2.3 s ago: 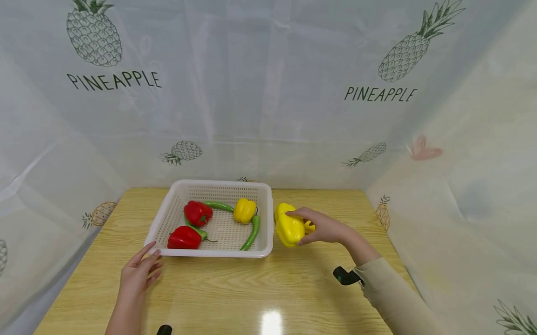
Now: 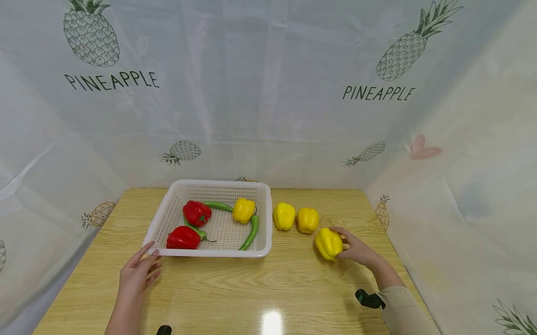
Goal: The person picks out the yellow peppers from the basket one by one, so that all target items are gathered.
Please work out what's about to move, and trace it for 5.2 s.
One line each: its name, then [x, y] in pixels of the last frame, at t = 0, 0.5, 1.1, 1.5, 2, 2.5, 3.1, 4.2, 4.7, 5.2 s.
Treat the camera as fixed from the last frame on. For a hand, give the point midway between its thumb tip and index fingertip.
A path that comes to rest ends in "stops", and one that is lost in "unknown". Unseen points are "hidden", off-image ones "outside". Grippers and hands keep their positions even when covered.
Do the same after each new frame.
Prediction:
yellow bell pepper: [328, 244] [329, 241] [330, 234] [332, 230] [333, 227] [330, 223] stops
right hand: [335, 246] [335, 243] [336, 237] [339, 233] [339, 229] [337, 226] [338, 225] [340, 225] [338, 216] [319, 216]

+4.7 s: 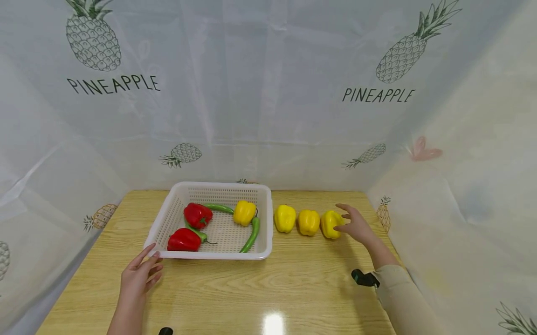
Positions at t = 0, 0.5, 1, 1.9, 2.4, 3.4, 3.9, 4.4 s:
right hand: [339, 218] [319, 218] [302, 220] [265, 215] [256, 211] [242, 211] [239, 212] [238, 212]

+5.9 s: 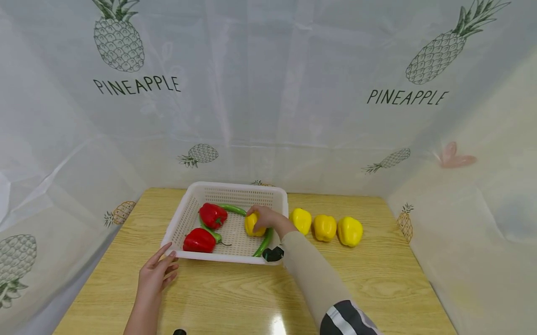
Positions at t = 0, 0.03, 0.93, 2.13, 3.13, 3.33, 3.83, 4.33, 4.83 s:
yellow bell pepper: [256, 224] [256, 224] [255, 225] [252, 222] [266, 225] [269, 226] [284, 228] [299, 235] [316, 245]
right hand: [249, 227] [249, 227] [248, 229] [246, 223] [262, 227] [266, 228] [285, 231] [301, 238] [318, 248]

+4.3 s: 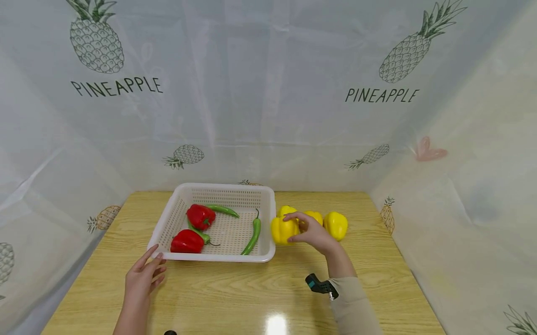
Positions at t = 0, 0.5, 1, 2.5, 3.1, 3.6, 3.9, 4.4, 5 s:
yellow bell pepper: [284, 230] [302, 240] [315, 247] [352, 253] [355, 249] [358, 245] [359, 243] [359, 239] [358, 235]
right hand: [287, 233] [304, 242] [318, 249] [352, 255] [356, 250] [358, 245] [359, 241] [364, 237] [364, 234]

